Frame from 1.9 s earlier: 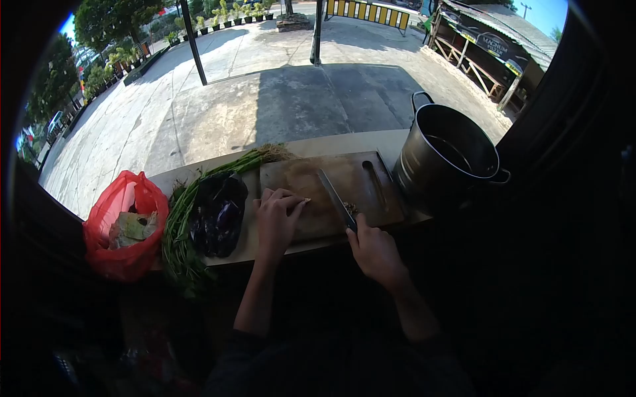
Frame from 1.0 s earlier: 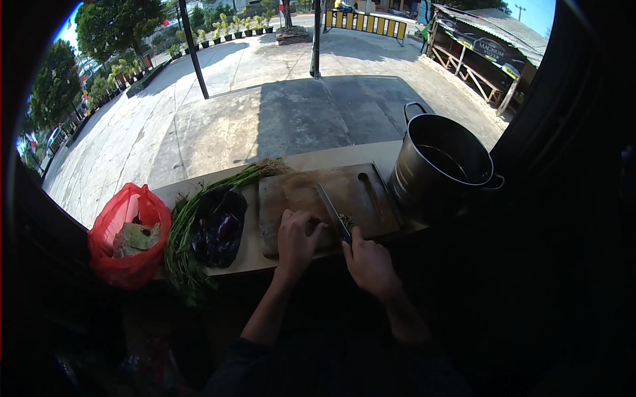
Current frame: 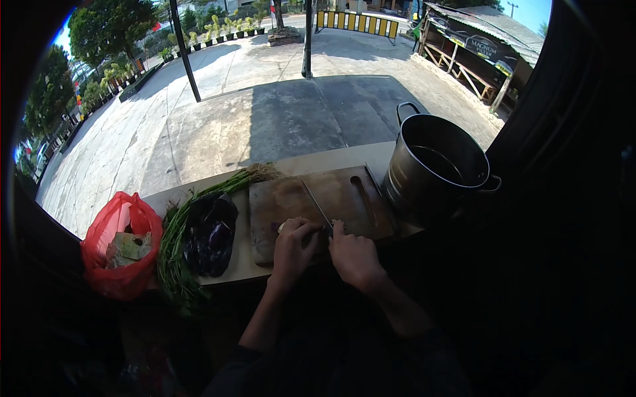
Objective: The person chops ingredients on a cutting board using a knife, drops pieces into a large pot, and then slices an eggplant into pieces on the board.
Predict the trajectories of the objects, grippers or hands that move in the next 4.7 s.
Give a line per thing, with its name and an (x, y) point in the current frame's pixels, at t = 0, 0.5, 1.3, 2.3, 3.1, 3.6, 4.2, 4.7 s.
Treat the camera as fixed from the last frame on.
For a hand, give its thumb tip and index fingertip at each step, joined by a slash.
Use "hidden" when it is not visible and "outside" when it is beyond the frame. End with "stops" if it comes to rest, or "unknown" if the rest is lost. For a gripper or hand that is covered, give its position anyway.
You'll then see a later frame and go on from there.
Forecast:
peeled garlic clove: (322, 228) (322, 227) (318, 228) hidden (309, 223) (320, 231) stops
left hand: (317, 234)/(318, 226) (316, 232)/(317, 223) (314, 234)/(311, 219) (310, 236)/(306, 220) (301, 228)/(299, 222) (314, 238)/(313, 231) stops

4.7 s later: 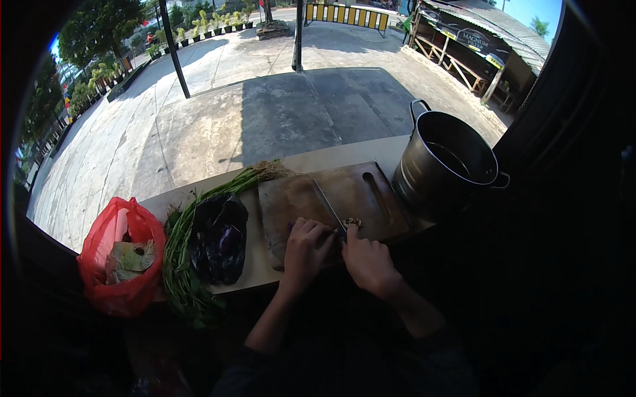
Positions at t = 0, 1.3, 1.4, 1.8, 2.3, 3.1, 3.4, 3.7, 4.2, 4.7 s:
kitchen knife with black handle: (332, 209) (328, 213) (326, 210) (325, 211) (335, 211) (339, 209) (335, 213) (327, 228) (335, 230) (339, 224)
left hand: (331, 237)/(328, 229) (327, 239)/(326, 231) (326, 242)/(325, 233) (327, 240)/(324, 233) (325, 238)/(321, 230) (328, 242)/(330, 232) (320, 236)/(322, 229) (316, 235)/(323, 229) (330, 220)/(338, 213) (309, 232)/(306, 227)
right hand: (342, 244)/(352, 236) (337, 247)/(348, 240) (337, 241)/(348, 233) (337, 243)/(347, 236) (344, 239)/(354, 229) (349, 238)/(358, 237) (349, 243)/(358, 236) (354, 255)/(355, 235) stops

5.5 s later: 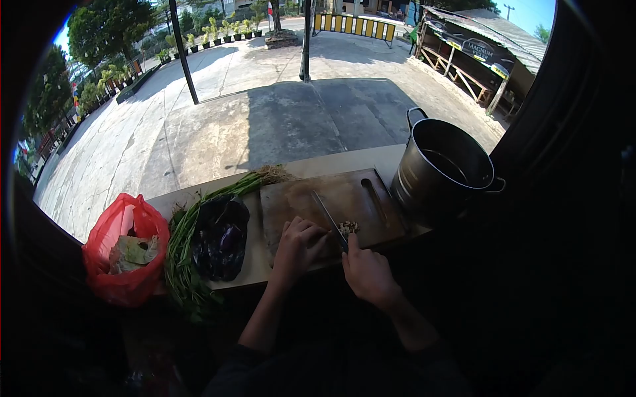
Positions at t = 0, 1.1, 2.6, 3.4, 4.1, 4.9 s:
peeled garlic clove: hidden hidden hidden (299, 232) (328, 237) (326, 239)
left hand: (326, 239)/(324, 232) (322, 236)/(320, 230) (321, 238)/(318, 232) (296, 238)/(290, 233) (322, 244)/(318, 238) (323, 243)/(317, 238)

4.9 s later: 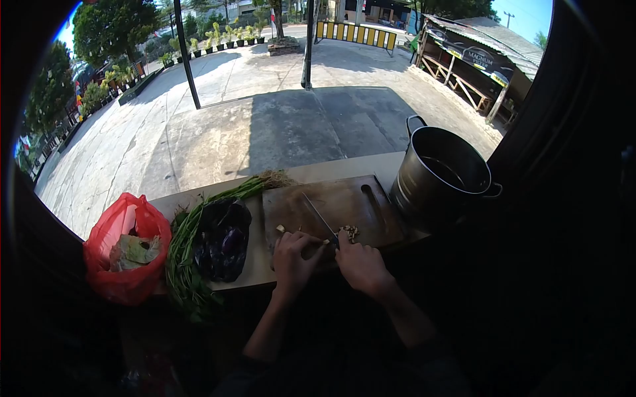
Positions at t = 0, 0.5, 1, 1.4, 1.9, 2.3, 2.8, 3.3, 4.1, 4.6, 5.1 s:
kitchen knife with black handle: (324, 222) (325, 224) (322, 224) (320, 223) (319, 223) (317, 225) (313, 222) (313, 226) (316, 222) (309, 222) (326, 222)
right hand: (338, 253)/(345, 241) (335, 260)/(344, 248) (333, 258)/(343, 247) (334, 260)/(342, 250) (332, 262)/(340, 246) (332, 256)/(340, 247) (327, 261)/(334, 251) (327, 261)/(335, 249) (330, 256)/(337, 244) (329, 253)/(333, 241) (341, 247)/(348, 237)

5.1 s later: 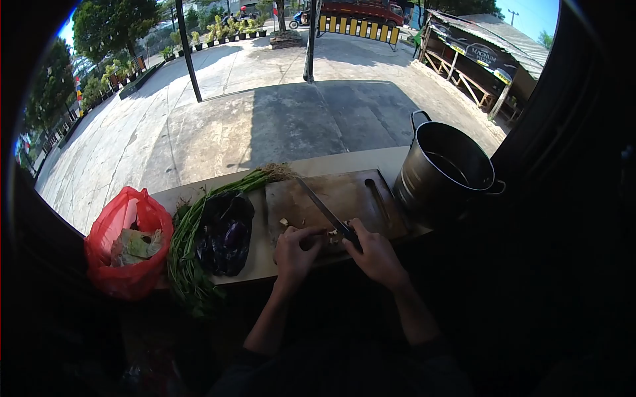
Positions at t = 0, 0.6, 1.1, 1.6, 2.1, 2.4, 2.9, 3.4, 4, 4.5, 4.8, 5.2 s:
kitchen knife with black handle: (330, 215) (344, 215) (339, 223) (346, 233) (353, 217) (375, 213) (353, 219) (342, 217) (454, 138) (476, 153) (475, 157) (479, 158)
pile of chopped garlic: (337, 234) (337, 234) (337, 234) (337, 234) (337, 234) (337, 234) (343, 227) (347, 226) (460, 145) (476, 154) hidden hidden
left hand: (321, 240)/(318, 229) (327, 241)/(323, 234) (326, 234)/(320, 225) (346, 227)/(345, 223) (334, 210)/(329, 207) (332, 238)/(324, 220) (341, 240)/(336, 217) (339, 233)/(342, 217) (446, 149)/(449, 136) (453, 147)/(458, 142) (458, 152)/(465, 143) (462, 177)/(468, 170)
right hand: (345, 241)/(352, 231) (357, 246)/(364, 238) (363, 250)/(369, 241) (364, 252)/(370, 238) (372, 242)/(377, 236) (386, 237)/(391, 242) (367, 246)/(372, 250) (358, 246)/(361, 249) (463, 172)/(457, 185) (483, 179)/(485, 186) stops

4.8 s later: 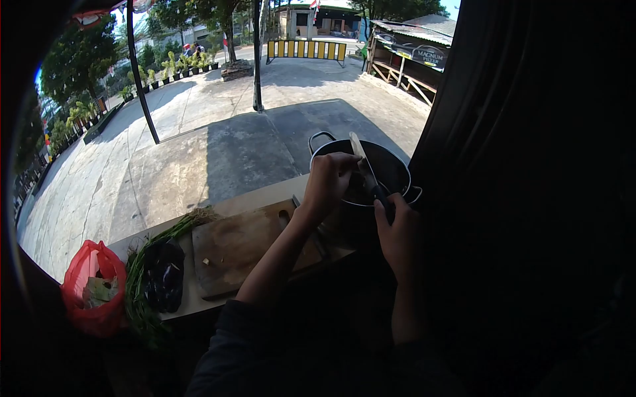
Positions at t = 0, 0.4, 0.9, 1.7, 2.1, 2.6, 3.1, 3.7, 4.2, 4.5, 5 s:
kitchen knife with black handle: (368, 172) (373, 172) (347, 176) (230, 253) (239, 250) (319, 244) (307, 242) (238, 252) (249, 247) (247, 258) (246, 260)
small pale garlic piece: (206, 261) (206, 261) (206, 261) hidden hidden (336, 171) hidden hidden hidden hidden hidden
left hand: (352, 169)/(360, 157) (361, 195)/(367, 187) (279, 199)/(276, 196) (215, 266)/(213, 260) (221, 262)/(218, 257) (333, 176)/(330, 173) (330, 172)/(339, 168) (206, 252)/(204, 245) (241, 263)/(238, 257) stops
right hand: (378, 200)/(385, 205) (382, 197)/(387, 202) (348, 216)/(350, 218) (242, 271)/(251, 271) (251, 271)/(259, 272) (325, 267)/(329, 267) (315, 265)/(319, 263) (254, 275)/(260, 275) (261, 273)/(268, 275) (256, 281)/(265, 280) (253, 287)/(264, 279)

